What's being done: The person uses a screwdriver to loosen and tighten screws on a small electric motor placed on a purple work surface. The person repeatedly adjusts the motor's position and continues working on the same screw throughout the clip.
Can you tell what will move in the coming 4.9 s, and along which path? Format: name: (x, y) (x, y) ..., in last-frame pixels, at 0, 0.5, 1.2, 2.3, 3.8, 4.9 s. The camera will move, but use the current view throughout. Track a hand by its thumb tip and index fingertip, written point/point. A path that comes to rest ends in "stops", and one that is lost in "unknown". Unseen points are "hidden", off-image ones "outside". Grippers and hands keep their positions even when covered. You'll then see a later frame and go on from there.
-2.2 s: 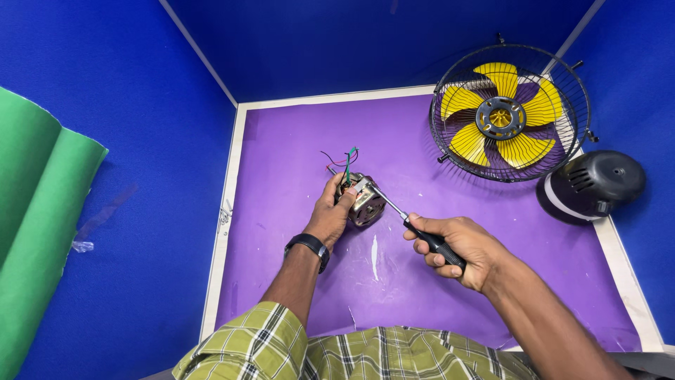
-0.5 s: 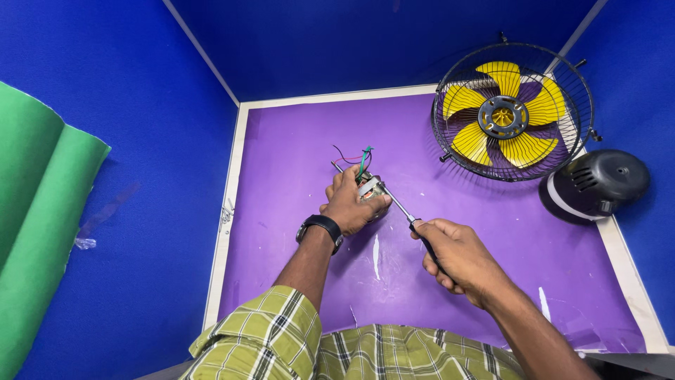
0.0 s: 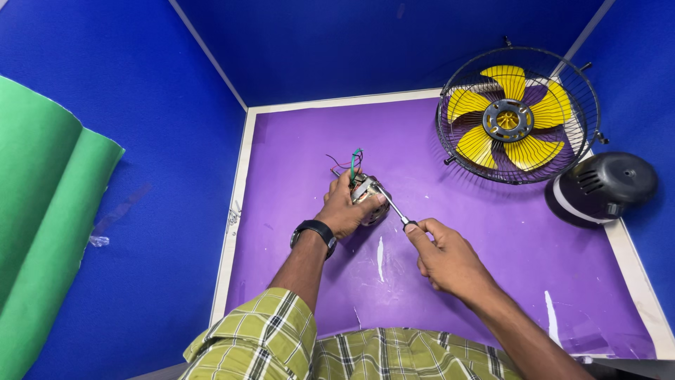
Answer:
black-handled screwdriver: (411, 227) (418, 219) (402, 213) (408, 217) (410, 208) (409, 209)
left hand: (385, 199)/(357, 171) (383, 195)/(354, 171) (378, 209)/(363, 176) (374, 191)/(358, 170) (373, 193)/(355, 168) (376, 201)/(358, 169)
right hand: (405, 229)/(403, 240) (412, 228)/(420, 217) (395, 219)/(394, 219) (403, 221)/(415, 245) (403, 217)/(415, 216) (404, 214)/(419, 235)

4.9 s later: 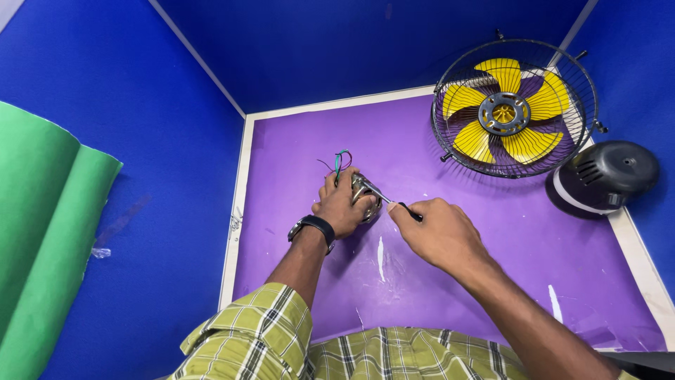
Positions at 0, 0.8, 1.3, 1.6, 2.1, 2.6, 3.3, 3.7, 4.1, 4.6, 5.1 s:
black-handled screwdriver: (405, 209) (401, 217) (405, 230) (410, 222) (405, 227) (409, 225) (404, 229) (400, 233) stops
right hand: (400, 214)/(416, 235) (392, 221)/(405, 240) (405, 226)/(400, 243) (406, 238)/(415, 235) (408, 227)/(405, 234) (439, 257)/(429, 259) (437, 254)/(422, 254) (407, 273)/(405, 260) (424, 251)/(409, 250) (400, 269)/(405, 261) (414, 251)/(407, 247)

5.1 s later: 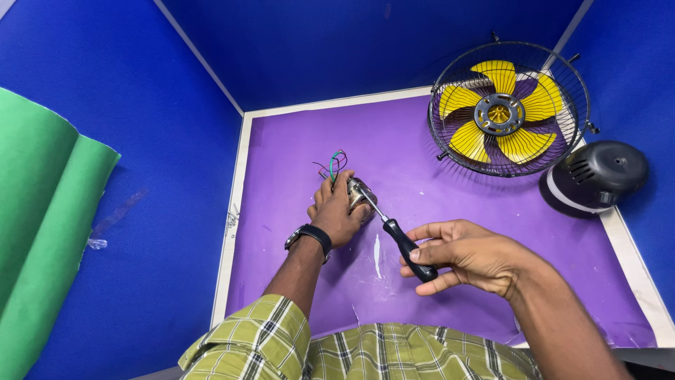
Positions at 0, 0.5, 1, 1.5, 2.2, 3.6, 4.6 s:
black-handled screwdriver: (394, 231) (394, 232) (391, 233) (389, 232) (387, 231) (381, 228) (395, 229)
right hand: (413, 251)/(405, 246) (426, 259)/(409, 253) (401, 273)/(397, 258) (413, 254)/(402, 249) (419, 257)/(394, 252) (404, 256)/(392, 246) (426, 251)/(413, 253)

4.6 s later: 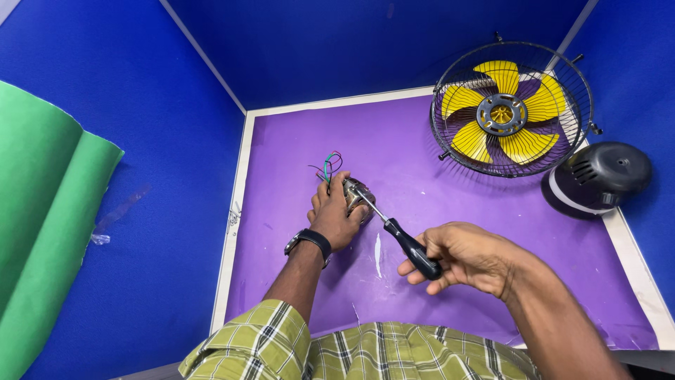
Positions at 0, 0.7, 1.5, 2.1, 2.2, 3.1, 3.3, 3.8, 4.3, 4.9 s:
black-handled screwdriver: (395, 229) (385, 228) (393, 227) (399, 217) (395, 211) (394, 223) (392, 228) (390, 231) (389, 229) (385, 234)
right hand: (427, 251)/(414, 253) (410, 271)/(405, 265) (417, 252)/(414, 260) (422, 235)/(413, 244) (423, 230)/(415, 237) (428, 234)/(421, 252) (420, 245)/(418, 259) (406, 261)/(409, 254) (417, 253)/(417, 259) (412, 250)/(401, 260)

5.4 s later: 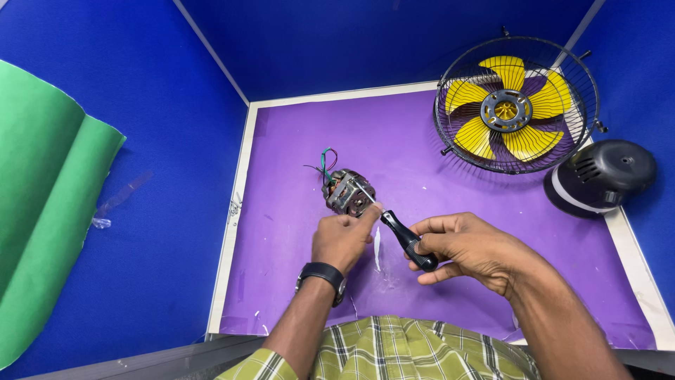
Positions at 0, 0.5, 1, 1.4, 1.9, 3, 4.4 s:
left hand: (379, 211)/(366, 239) (402, 206)/(397, 219) (392, 203)/(396, 215) (352, 178)/(308, 175) (355, 173)/(325, 167) (353, 172)/(344, 173) (353, 177)/(345, 172)
right hand: (413, 244)/(405, 244) (418, 246)/(411, 235) (418, 230)/(410, 240) (411, 239)/(410, 232) (411, 242)/(414, 228) (412, 232)/(414, 244) (416, 244)/(418, 253)

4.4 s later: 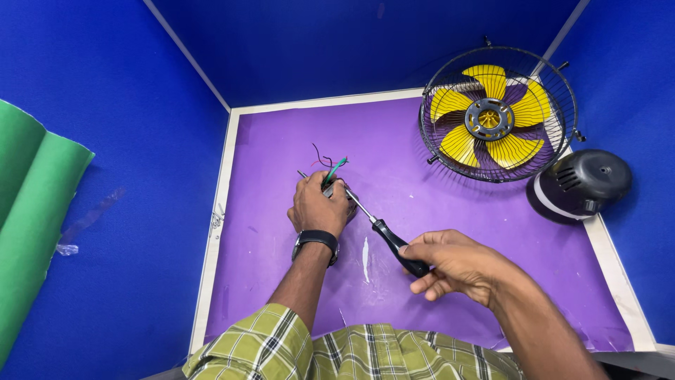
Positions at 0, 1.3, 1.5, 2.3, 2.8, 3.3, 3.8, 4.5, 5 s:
left hand: (339, 184)/(331, 178) (332, 183)/(327, 181) (332, 183)/(325, 180) (332, 184)/(322, 179) (330, 184)/(324, 179) (332, 180)/(325, 178) (330, 180)/(324, 177) (328, 181)/(319, 178) (325, 182)/(317, 181)
right hand: (404, 250)/(406, 259) (389, 262)/(389, 254) (393, 244)/(394, 253) (400, 237)/(395, 252) (404, 245)/(404, 257) (400, 264)/(398, 253) (410, 242)/(401, 249) (415, 229)/(403, 243) (394, 250)/(395, 245)

